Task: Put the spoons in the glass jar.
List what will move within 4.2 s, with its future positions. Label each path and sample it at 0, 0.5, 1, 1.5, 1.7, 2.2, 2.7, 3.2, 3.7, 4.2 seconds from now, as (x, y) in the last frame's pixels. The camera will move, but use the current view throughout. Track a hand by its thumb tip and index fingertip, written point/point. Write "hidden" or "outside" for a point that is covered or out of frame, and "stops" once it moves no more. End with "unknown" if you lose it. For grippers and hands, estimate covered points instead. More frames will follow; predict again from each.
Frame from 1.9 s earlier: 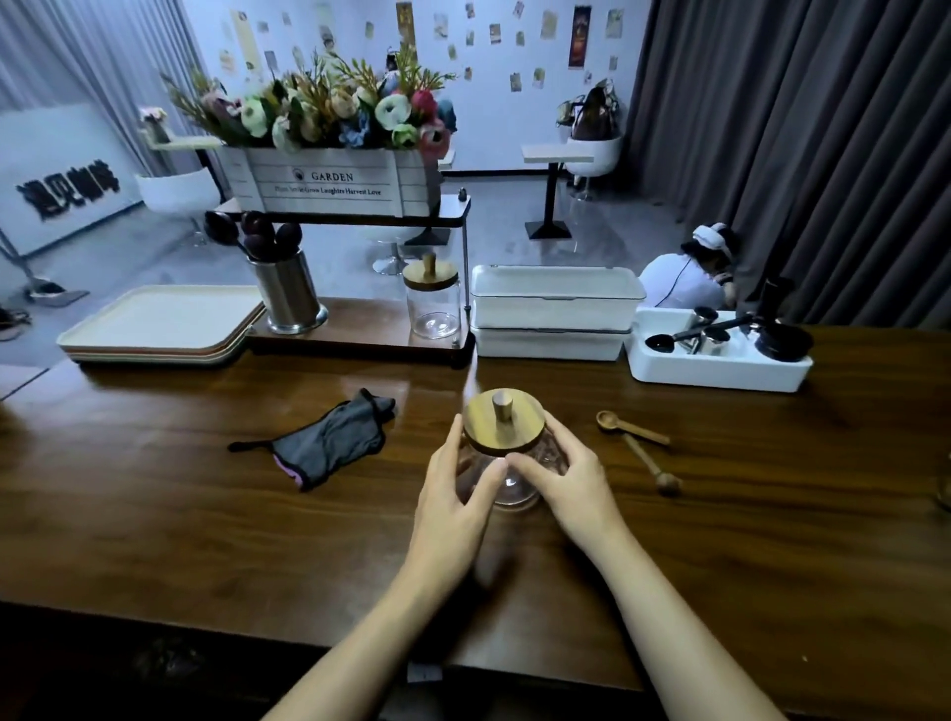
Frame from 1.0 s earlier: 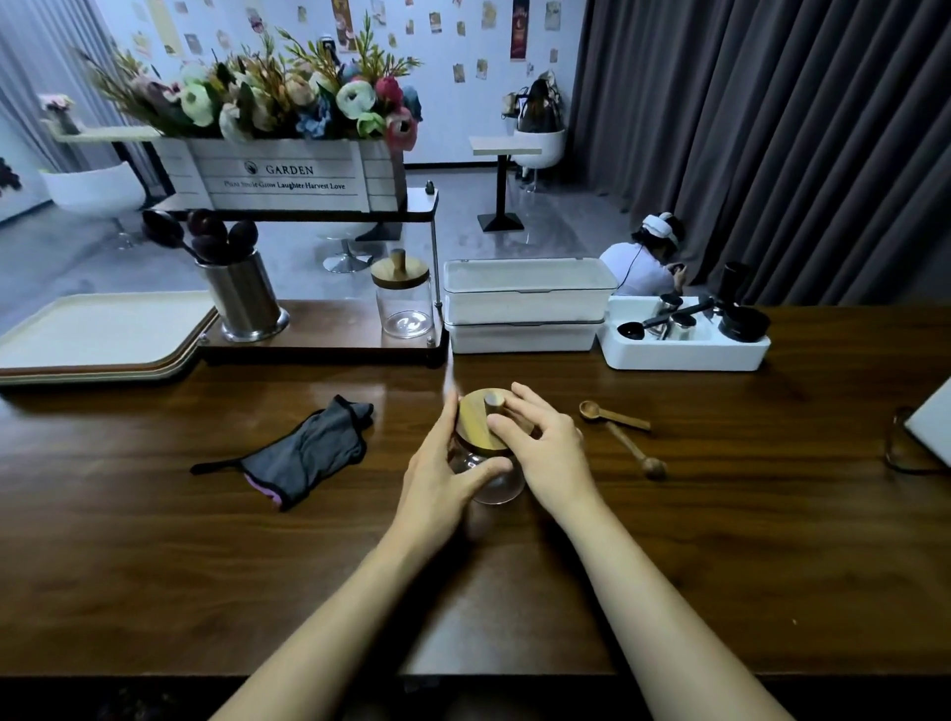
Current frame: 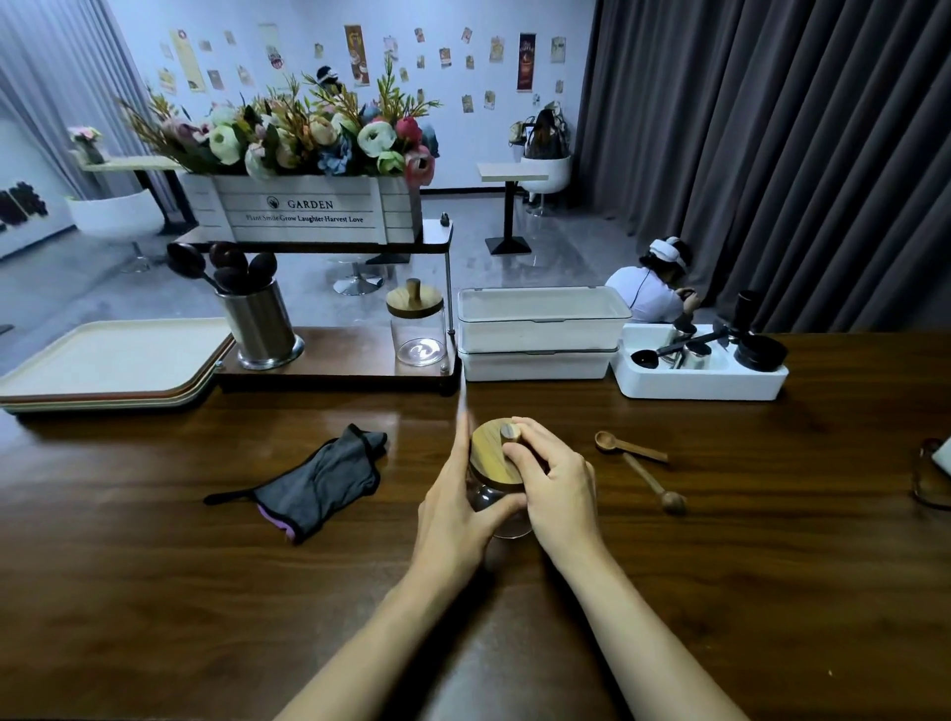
round wooden lid with knob: (505, 450) (505, 450) (505, 450) (504, 448) (500, 399) (570, 454) (566, 458) (566, 458) (566, 458) hidden
short wooden spoon: (629, 447) (629, 447) (629, 447) (629, 447) (629, 447) (629, 447) (617, 443) (613, 428) (525, 433) (510, 473)
left hand: (532, 500)/(468, 407) (532, 501)/(471, 413) (531, 502)/(471, 415) (528, 501)/(471, 419) (530, 498)/(470, 420) (522, 503)/(472, 428) (522, 502)/(472, 428) (519, 501)/(474, 429) (517, 502)/(487, 440) (517, 502)/(476, 433)
right hand: (516, 447)/(503, 435) (516, 443)/(505, 432) (515, 443)/(505, 428) (517, 445)/(507, 428) (518, 391)/(513, 372) (575, 446)/(577, 438) (621, 434)/(618, 413) (619, 427)/(610, 421) (550, 423)/(547, 424) (517, 443)/(520, 438)

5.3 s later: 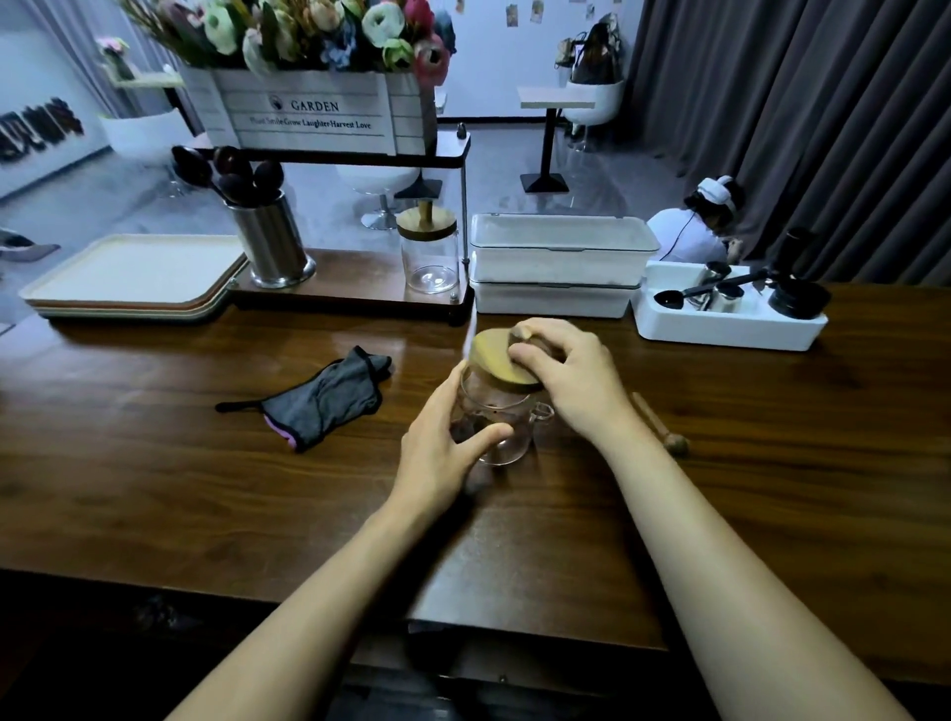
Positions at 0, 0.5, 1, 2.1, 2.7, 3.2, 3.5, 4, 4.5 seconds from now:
clear glass jar: (498, 415) (495, 424) (494, 424) (335, 257) stops
round wooden lid with knob: (510, 357) (496, 380) (493, 378) (327, 219) stops
clear glass jar: (429, 262) (429, 262) (429, 262) (429, 262) (429, 260) (409, 294) (450, 360) (533, 439) (530, 436)
round wooden lid with knob: (426, 221) (426, 221) (426, 221) (426, 221) (425, 219) (402, 249) (443, 312) (537, 391) (535, 391)
left hand: (510, 429)/(469, 359) (508, 428)/(476, 355) (486, 410)/(444, 358) (322, 238)/(305, 217) (418, 243)/(393, 206) (395, 274)/(375, 234) (447, 354)/(412, 300) (540, 447)/(500, 378) (565, 443)/(494, 353)
right hand: (515, 350)/(511, 335) (498, 372)/(494, 351) (503, 419)/(530, 366) (338, 260)/(363, 227) (432, 262)/(456, 235) (427, 300)/(432, 269) (480, 371)/(476, 333) (575, 466)/(574, 423) (537, 381)/(540, 353)

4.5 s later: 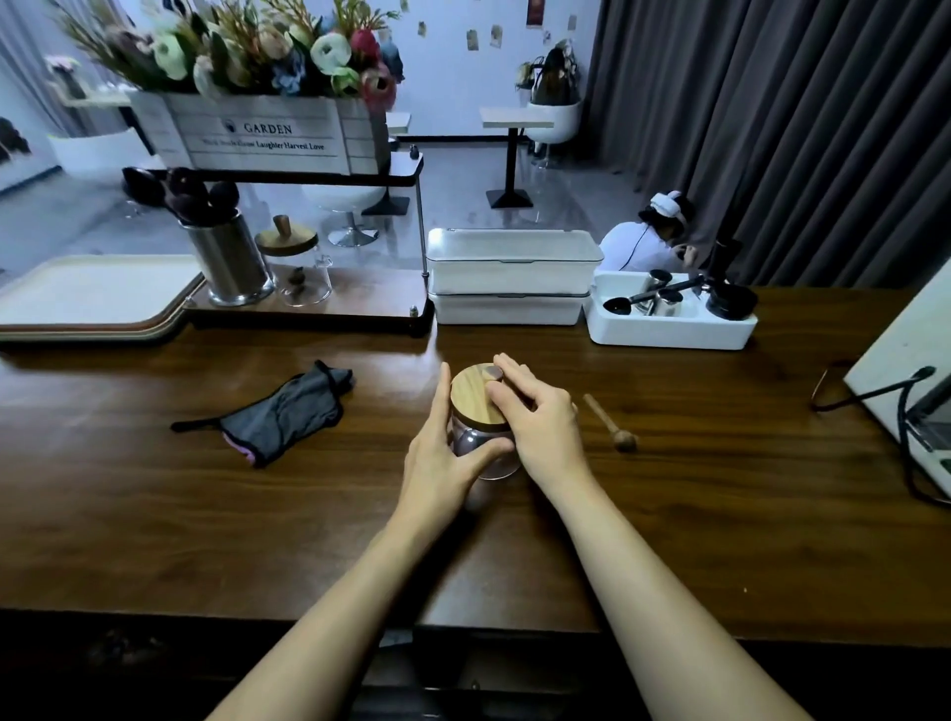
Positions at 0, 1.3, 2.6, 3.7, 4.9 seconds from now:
clear glass jar: (487, 440) (492, 421) (495, 431) stops
round wooden lid with knob: (489, 395) (519, 333) (538, 387) stops
long wooden spoon: (611, 424) (611, 424) (596, 409) (548, 374) hidden
left hand: (516, 444)/(448, 361) (508, 443)/(459, 371) (504, 462)/(475, 388) stops
right hand: (489, 386)/(492, 359) (523, 321)/(530, 305) (596, 405)/(602, 388) (576, 355)/(560, 338) (552, 383)/(552, 363)

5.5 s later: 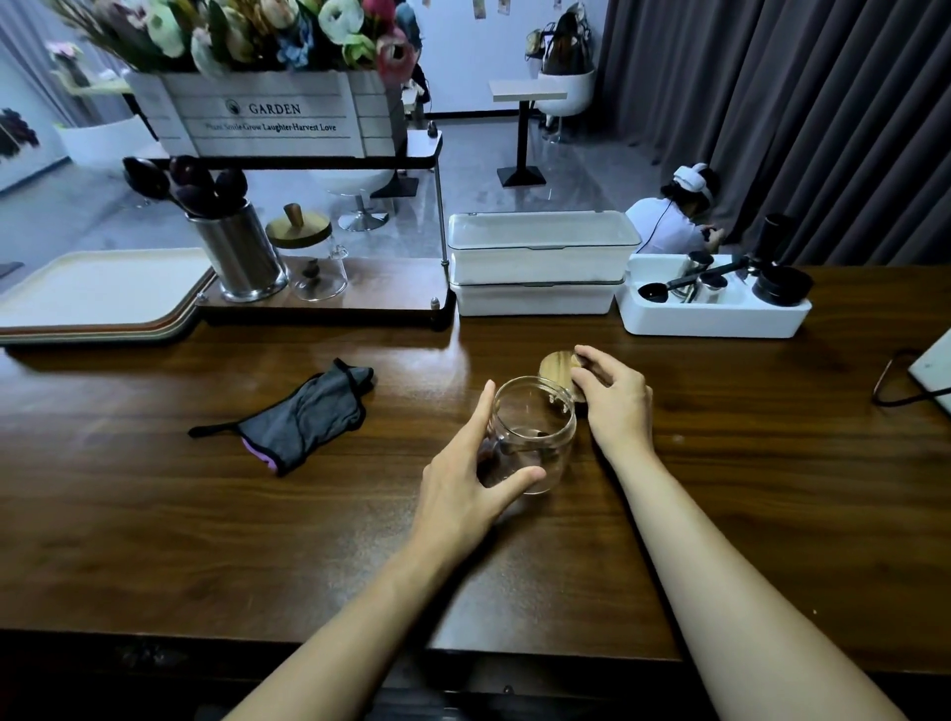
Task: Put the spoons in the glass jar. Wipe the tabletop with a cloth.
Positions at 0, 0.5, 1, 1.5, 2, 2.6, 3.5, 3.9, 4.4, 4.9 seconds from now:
clear glass jar: (530, 436) (528, 449) (532, 455) (527, 456) (533, 450) (478, 411) (387, 265) stops
round wooden lid with knob: (571, 376) (532, 401) (535, 403) (532, 407) (537, 401) (479, 361) (376, 220) (387, 224) stops
dark gray cloth with purple trim: (305, 416) (305, 416) (305, 416) (305, 416) (305, 416) (305, 416) (305, 416) (305, 416) (305, 416) (368, 405)
left hand: (550, 477)/(494, 379) (549, 476)/(496, 381) (521, 428)/(498, 368) (526, 419)/(527, 381) (518, 424)/(487, 362) (471, 397)/(427, 341) (379, 240)/(352, 209) (396, 253)/(357, 218) (319, 341)/(329, 308) (357, 430)/(367, 372)
right hand: (574, 368)/(576, 345) (541, 391)/(531, 359) (537, 403)/(541, 370) (540, 410)/(539, 377) (549, 452)/(587, 397) (495, 405)/(524, 356) (407, 264)/(417, 226) (417, 271)/(425, 231) (406, 316)/(397, 279) (369, 428)/(374, 379)

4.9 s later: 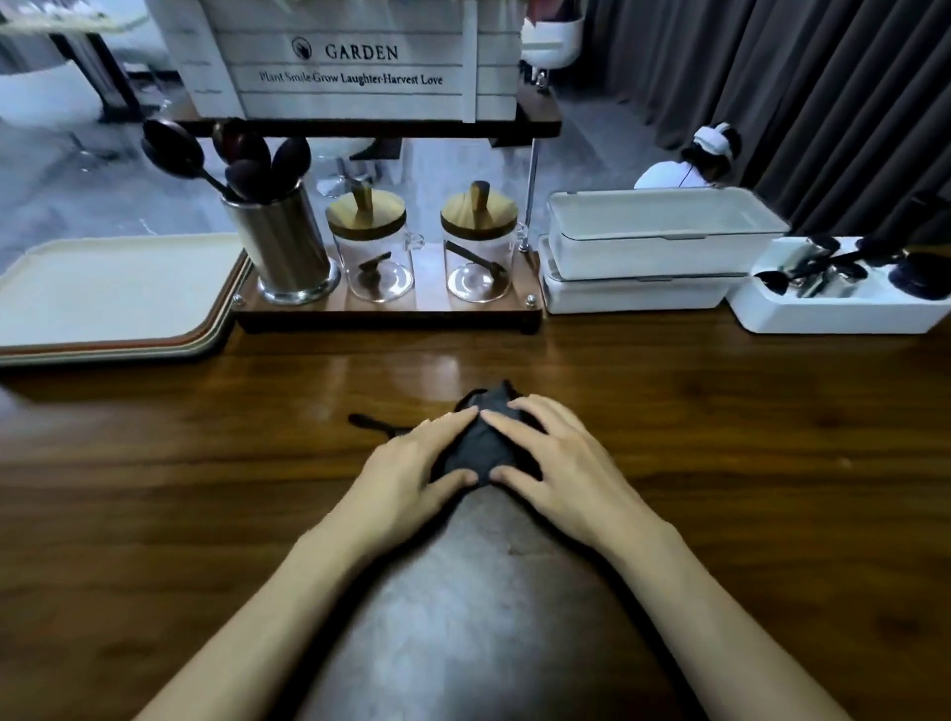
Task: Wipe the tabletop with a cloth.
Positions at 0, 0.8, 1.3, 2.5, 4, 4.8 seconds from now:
dark gray cloth with purple trim: (484, 439) (574, 453) (605, 446) (682, 461) (663, 342) (663, 341)
left hand: (475, 470)/(477, 397) (535, 422)/(532, 404) (554, 382)/(554, 380) (660, 451)/(662, 425) (611, 365)/(636, 333) (652, 404)/(611, 350)
right hand: (492, 468)/(486, 406) (585, 412)/(566, 390) (629, 406)/(635, 418) (689, 463)/(678, 423) (689, 368)/(666, 328) (676, 379)/(679, 332)

